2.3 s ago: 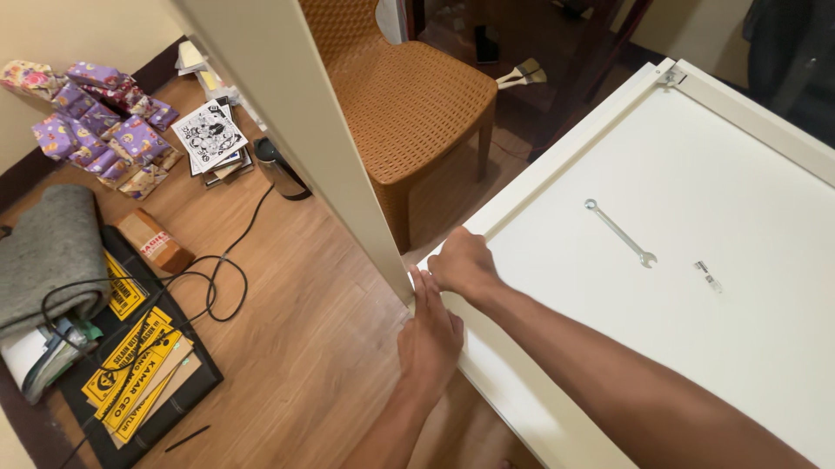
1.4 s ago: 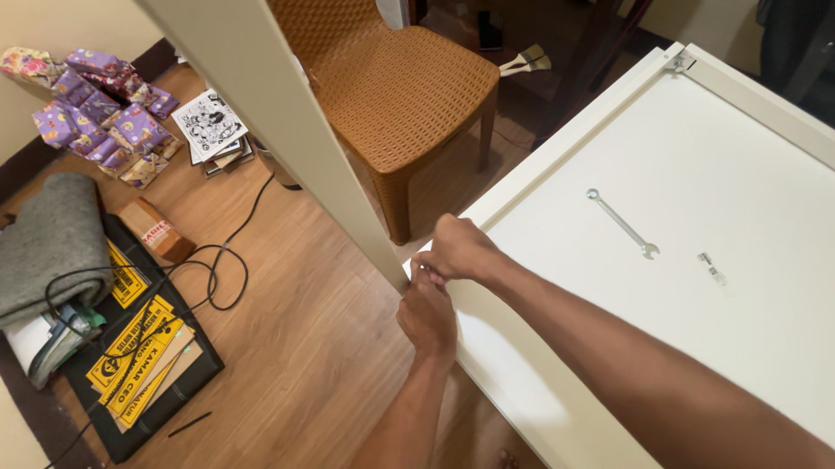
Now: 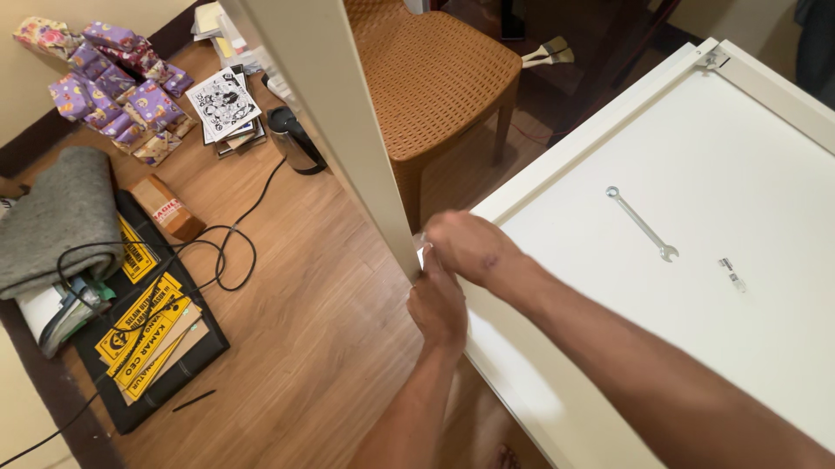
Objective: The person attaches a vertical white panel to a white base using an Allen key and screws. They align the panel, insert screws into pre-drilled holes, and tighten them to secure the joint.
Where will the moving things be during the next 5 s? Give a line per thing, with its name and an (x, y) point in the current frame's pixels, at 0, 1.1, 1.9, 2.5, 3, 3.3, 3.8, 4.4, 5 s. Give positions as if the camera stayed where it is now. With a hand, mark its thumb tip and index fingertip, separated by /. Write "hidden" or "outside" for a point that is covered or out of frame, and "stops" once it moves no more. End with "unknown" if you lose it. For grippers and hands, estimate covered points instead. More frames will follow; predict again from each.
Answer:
right hand: (438, 249)/(440, 248) (442, 226)/(473, 256) (435, 257)/(433, 256) (466, 232)/(443, 237) (443, 240)/(444, 243) (448, 231)/(448, 225) (467, 232)/(456, 239) (433, 235)/(438, 236) (479, 244)/(468, 238)

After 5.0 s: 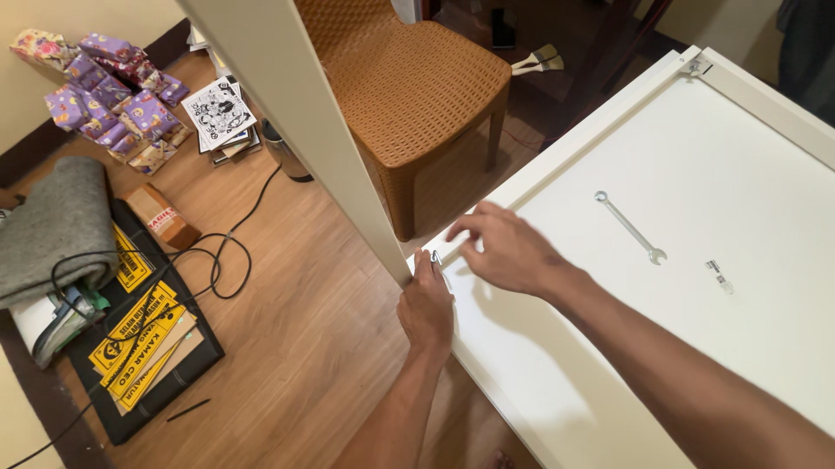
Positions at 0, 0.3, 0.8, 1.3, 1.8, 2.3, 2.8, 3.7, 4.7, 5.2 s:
dark L-shaped Allen key: (434, 255) (441, 244) (437, 245) (434, 245) (436, 244) (439, 242) (441, 243) (441, 233) (605, 297) (505, 283)
long silver bolt: hidden hidden hidden hidden hidden hidden hidden (450, 247) (724, 241) (698, 220)
left hand: (436, 266)/(427, 255) (438, 268)/(424, 254) (438, 267)/(425, 252) (443, 266)/(425, 253) (443, 270)/(434, 265) (443, 270)/(424, 252) (438, 264)/(434, 253) (439, 260)/(432, 253) (554, 273)/(540, 259) (510, 281)/(512, 273)
right hand: (467, 246)/(457, 240) (460, 250)/(470, 264) (443, 229)/(445, 232) (427, 229)/(443, 221) (425, 262)/(401, 240) (451, 251)/(442, 246) (446, 216)/(426, 200) (449, 234)/(448, 232) (580, 280)/(575, 295) (634, 255)/(649, 264)

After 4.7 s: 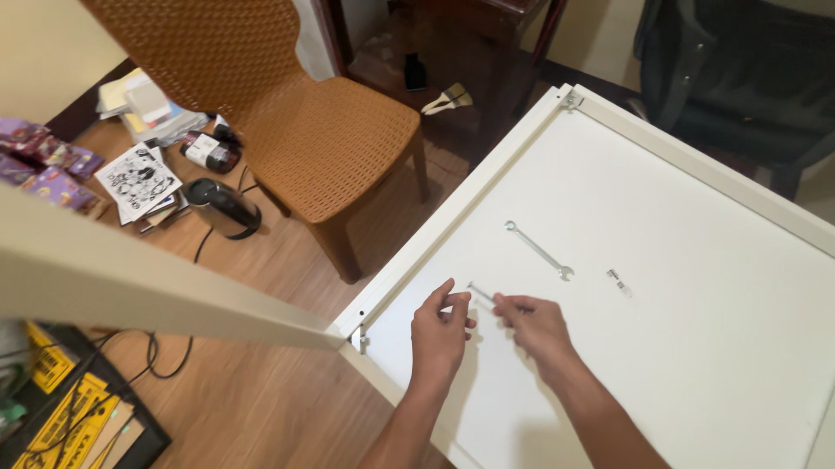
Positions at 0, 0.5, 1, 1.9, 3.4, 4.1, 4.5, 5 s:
silver combination wrench: (539, 250) (539, 250) (539, 250) (538, 241) (443, 292) (378, 338) (380, 335) (372, 335)
dark L-shaped Allen key: (522, 310) (428, 313) (457, 313) (511, 315) stops
long silver bolt: (481, 293) (542, 243) (443, 307) stops
left hand: (466, 297)/(456, 284) (433, 309)/(435, 300) (372, 345)/(370, 349) (412, 321)/(408, 311) (363, 330)/(339, 319) (346, 308)/(321, 293) stops
right hand: (496, 298)/(496, 311) (549, 264)/(565, 269) (478, 313)/(467, 321) (536, 247)/(551, 241) (448, 297)/(444, 288) (388, 344)/(392, 349) (397, 335)/(394, 350) (382, 335)/(381, 325)

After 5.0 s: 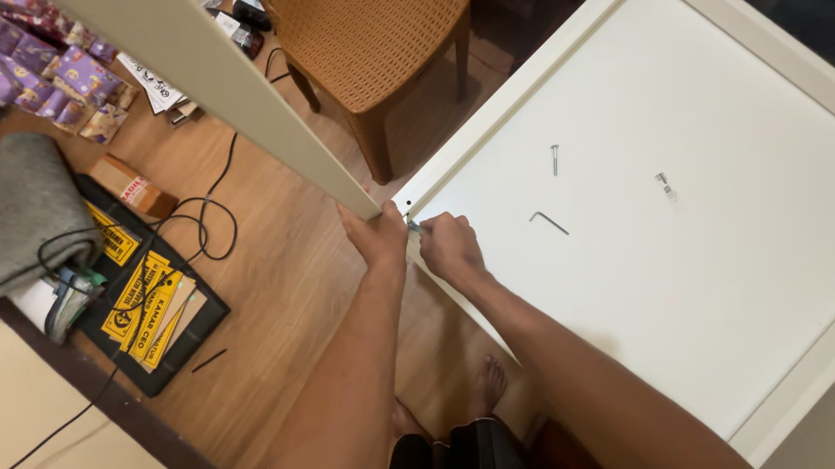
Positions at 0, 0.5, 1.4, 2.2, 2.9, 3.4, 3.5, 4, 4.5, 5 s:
silver combination wrench: (420, 231) (419, 229) (418, 218) (408, 228) (410, 224) (411, 248) (407, 248) (415, 235) (408, 247) (409, 250)
right hand: (425, 233)/(424, 226) (423, 231)/(423, 245) (430, 211)/(430, 221) (404, 241)/(410, 244) (408, 228)/(410, 236) (404, 254)/(410, 235) (409, 250)/(410, 226) (423, 239)/(414, 224) (399, 247)/(393, 224) (403, 245)/(393, 234)

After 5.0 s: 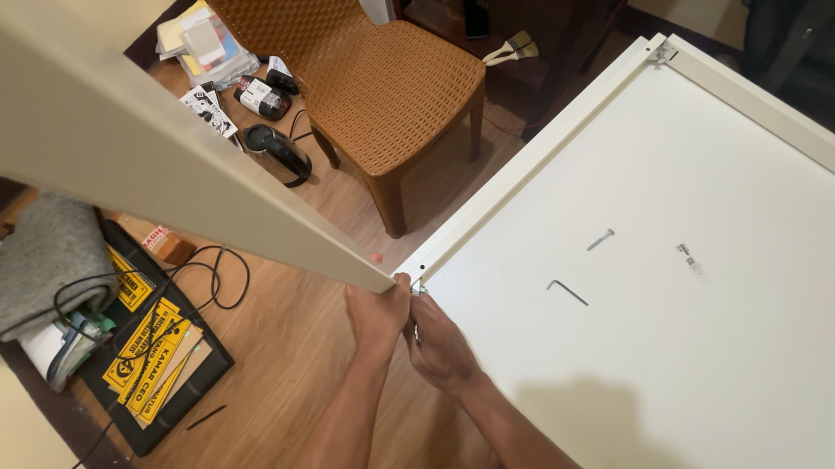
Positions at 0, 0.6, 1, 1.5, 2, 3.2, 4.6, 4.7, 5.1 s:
silver combination wrench: (416, 328) (439, 278) (434, 270) (420, 244) (421, 254) hidden hidden hidden hidden
left hand: (403, 276)/(375, 255) (405, 279)/(379, 258) (404, 278)/(378, 256) (402, 278)/(379, 260) (402, 276)/(376, 258) (364, 234)/(356, 243) (362, 236)/(353, 237) stops
right hand: (410, 320)/(401, 309) (449, 243)/(443, 260) (447, 228)/(436, 243) (414, 219)/(416, 231) (427, 225)/(422, 253) (417, 212)/(411, 246) (401, 294)/(401, 315) (404, 283)/(402, 311) (403, 288)/(403, 321)

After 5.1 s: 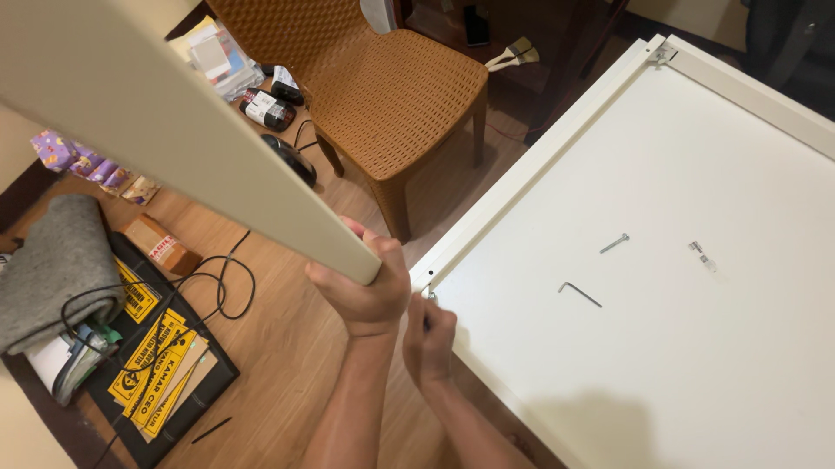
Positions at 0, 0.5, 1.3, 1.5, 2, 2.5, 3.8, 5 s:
left hand: (377, 237)/(369, 238) (379, 238)/(374, 249) (381, 236)/(376, 237) (382, 236)/(378, 241) (383, 240)/(375, 248) (382, 242)/(376, 255) (431, 315)/(357, 267) (417, 318)/(358, 274)
right hand: (417, 293)/(417, 327) (429, 288)/(427, 324) (425, 283)/(424, 318) (425, 277)/(420, 312) (434, 269)/(426, 305) (424, 271)/(422, 312) (428, 337)/(441, 274) (415, 331)/(408, 276)

